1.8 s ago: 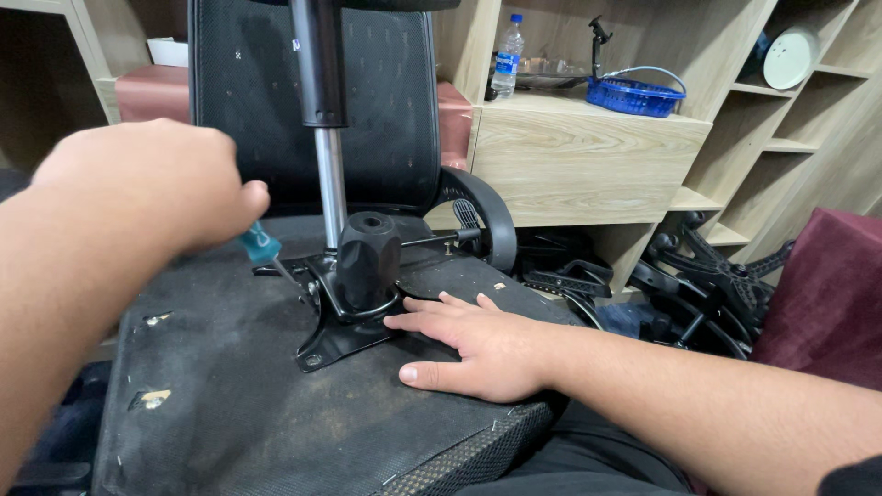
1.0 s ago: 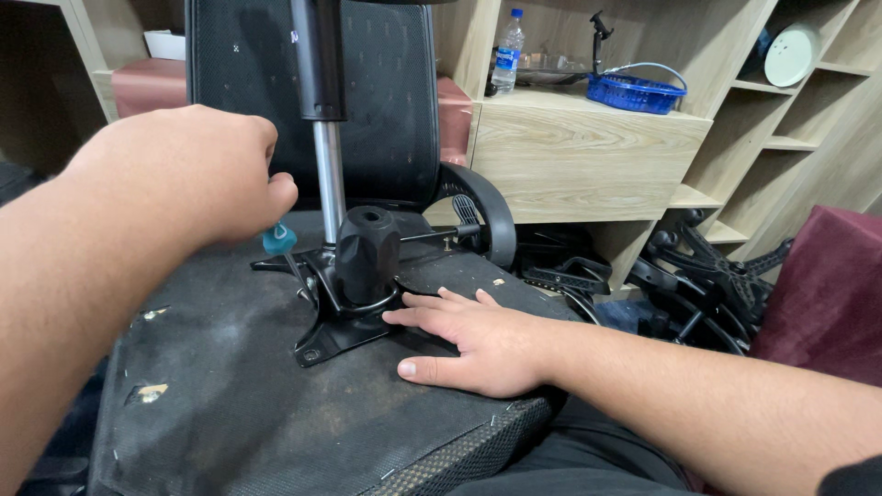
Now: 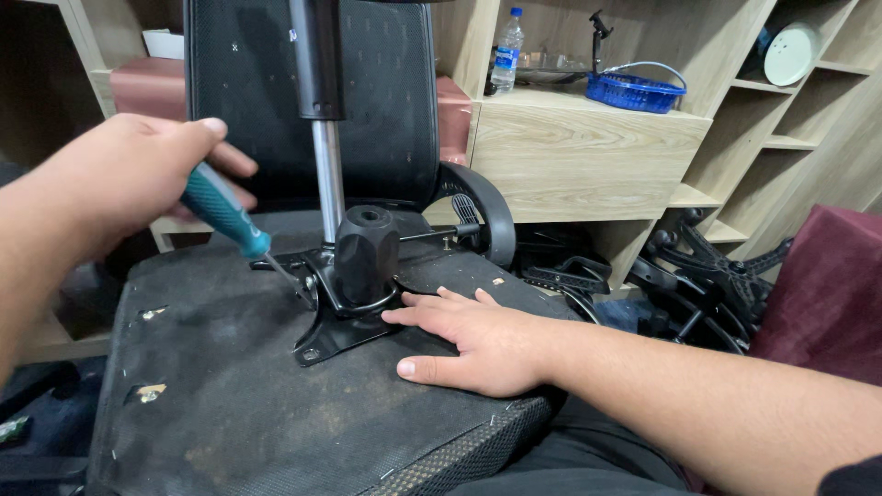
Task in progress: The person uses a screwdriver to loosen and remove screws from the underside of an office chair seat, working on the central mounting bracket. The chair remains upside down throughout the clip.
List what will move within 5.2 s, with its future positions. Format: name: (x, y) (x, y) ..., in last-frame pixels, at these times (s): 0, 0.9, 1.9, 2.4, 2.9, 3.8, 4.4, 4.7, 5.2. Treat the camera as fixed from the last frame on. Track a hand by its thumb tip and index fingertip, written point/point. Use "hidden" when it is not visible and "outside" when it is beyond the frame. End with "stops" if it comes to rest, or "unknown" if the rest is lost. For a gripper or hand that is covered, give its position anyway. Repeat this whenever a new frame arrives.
teal-handled screwdriver: (243, 231) (226, 229) (202, 253) (210, 244) (225, 228) (217, 240) (206, 244) (213, 245) (216, 237)
left hand: (214, 133)/(237, 183) (180, 143)/(220, 142) (166, 205)/(146, 247) (190, 188)/(139, 242) (193, 188)/(206, 185) (184, 192)/(153, 218) (174, 187)/(141, 227) (184, 177)/(175, 200) (209, 115)/(170, 155)

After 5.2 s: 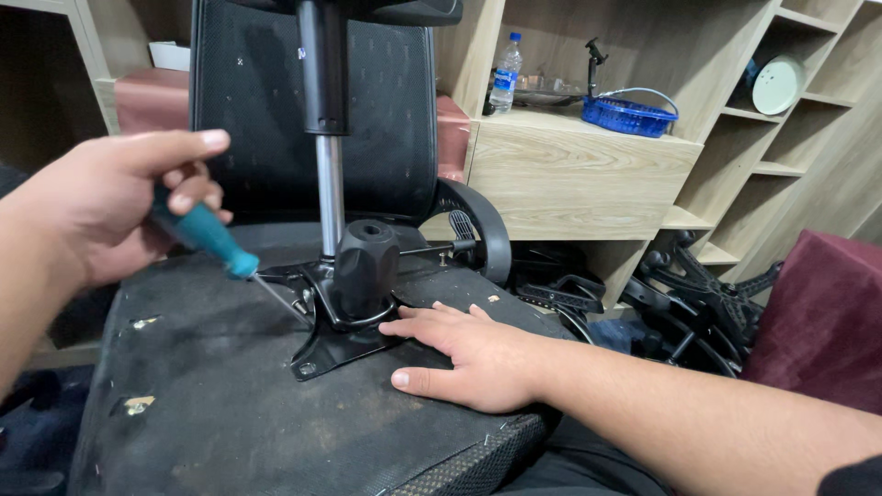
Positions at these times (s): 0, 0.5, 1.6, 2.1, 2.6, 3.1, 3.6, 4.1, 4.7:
teal-handled screwdriver: (225, 249) (213, 261) (235, 249) (249, 238) (263, 234) (275, 232) (253, 239) (254, 240) (279, 240)
left hand: (225, 132)/(185, 170) (205, 213)/(173, 234) (231, 181)/(209, 220) (253, 180)/(225, 191) (272, 189)/(274, 177) (272, 193)/(293, 179) (247, 184)/(233, 198) (255, 172)/(222, 184) (317, 123)/(300, 168)

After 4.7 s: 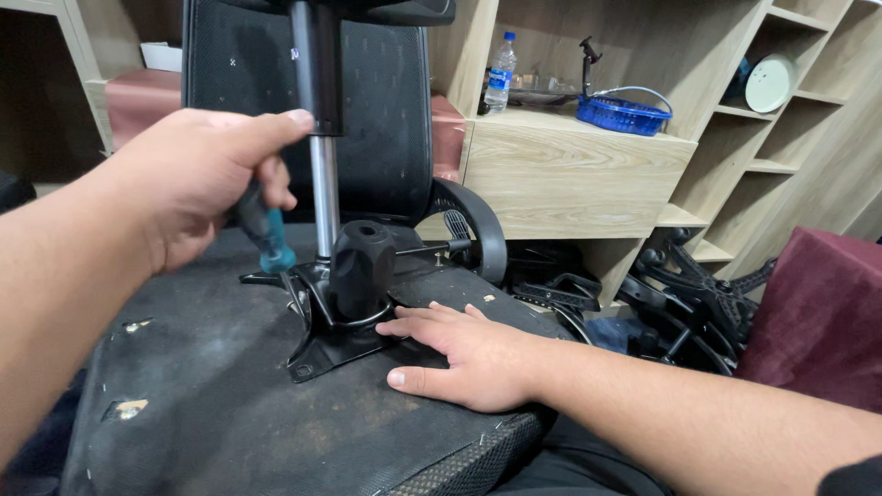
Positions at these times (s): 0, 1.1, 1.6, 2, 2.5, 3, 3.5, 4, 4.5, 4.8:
teal-handled screwdriver: (271, 244) (258, 252) (256, 239) (249, 246) (252, 249) (251, 244) (261, 239) (255, 244) (236, 244) (251, 241)
left hand: (308, 124)/(291, 171) (290, 150)/(298, 195) (265, 196)/(235, 186) (253, 180)/(201, 210) (262, 186)/(221, 215) (270, 177)/(207, 211) (231, 223)/(262, 197) (250, 201)/(237, 185) (229, 185)/(200, 204) (240, 200)/(253, 174)

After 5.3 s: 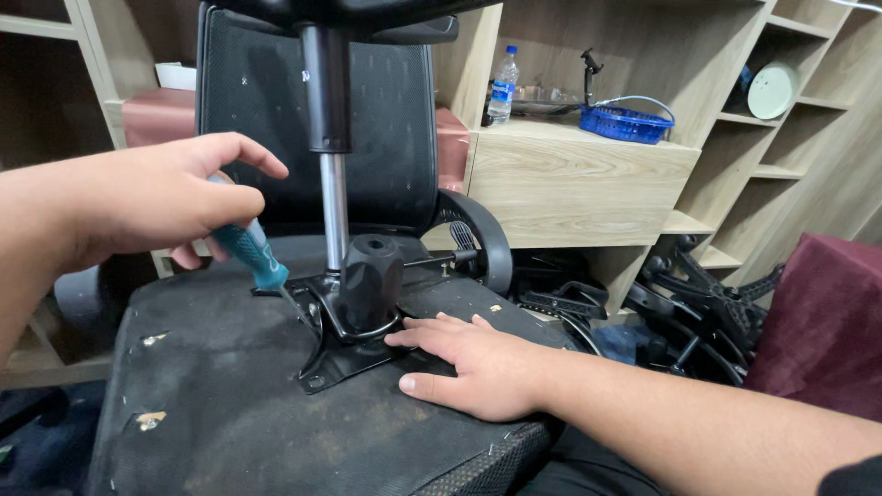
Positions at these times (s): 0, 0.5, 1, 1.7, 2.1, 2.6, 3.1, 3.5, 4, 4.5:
teal-handled screwdriver: (260, 262) (256, 255) (251, 269) (270, 250) (267, 264) (262, 271) (282, 264) (278, 262) (236, 269) (271, 255)
left hand: (252, 205)/(260, 183) (239, 226)/(244, 220) (272, 148)/(284, 196) (272, 203)/(281, 182) (287, 172)/(303, 183) (262, 247)/(251, 229) (322, 200)/(309, 205) (272, 234)/(310, 194) (249, 220)/(198, 227) (296, 221)/(267, 218)

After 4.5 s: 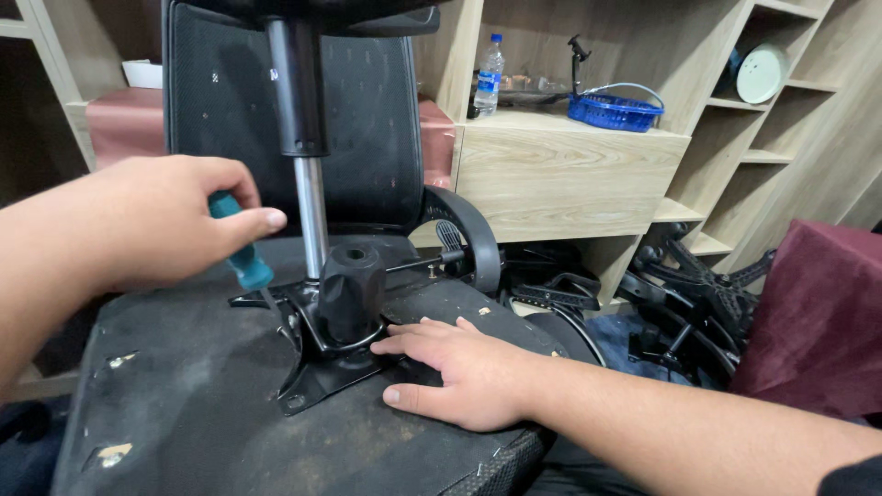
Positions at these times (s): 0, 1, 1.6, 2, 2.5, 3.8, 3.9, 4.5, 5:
left hand: (270, 224)/(240, 222) (241, 192)/(197, 206) (237, 199)/(197, 220) (260, 195)/(231, 199) (264, 204)/(239, 186) (266, 198)/(233, 210) (262, 190)/(226, 218) (227, 220)/(215, 200) (223, 216)/(199, 205)

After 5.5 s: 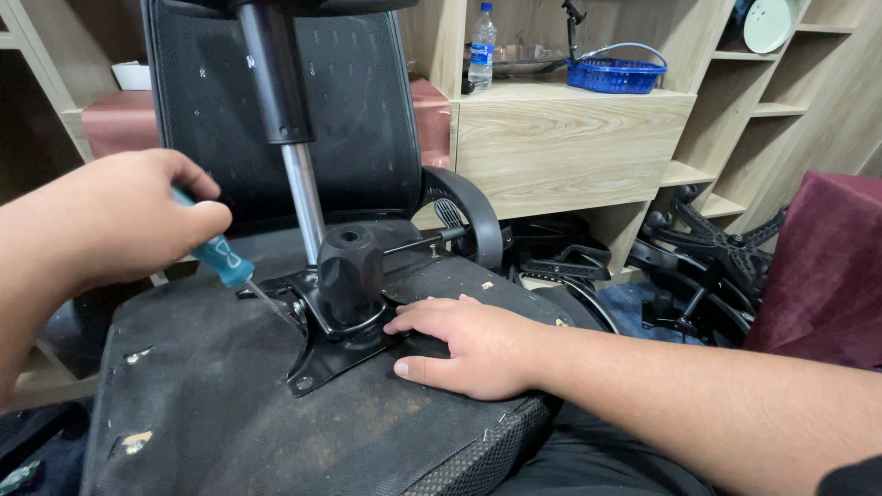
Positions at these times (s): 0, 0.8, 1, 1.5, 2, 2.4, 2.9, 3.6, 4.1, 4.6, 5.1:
teal-handled screwdriver: (223, 260) (199, 281) (222, 258) (220, 274) (197, 293) (233, 253) (199, 274) (207, 265) (228, 262) (230, 250) (244, 255)
left hand: (204, 222)/(185, 210) (194, 201)/(128, 262) (211, 203)/(181, 222) (202, 155)/(225, 180) (203, 249)/(157, 264) (234, 184)/(217, 202) (150, 166)/(148, 205) (177, 213)/(186, 198) (200, 173)/(218, 188) (208, 204)/(191, 184) (246, 146)/(263, 181)

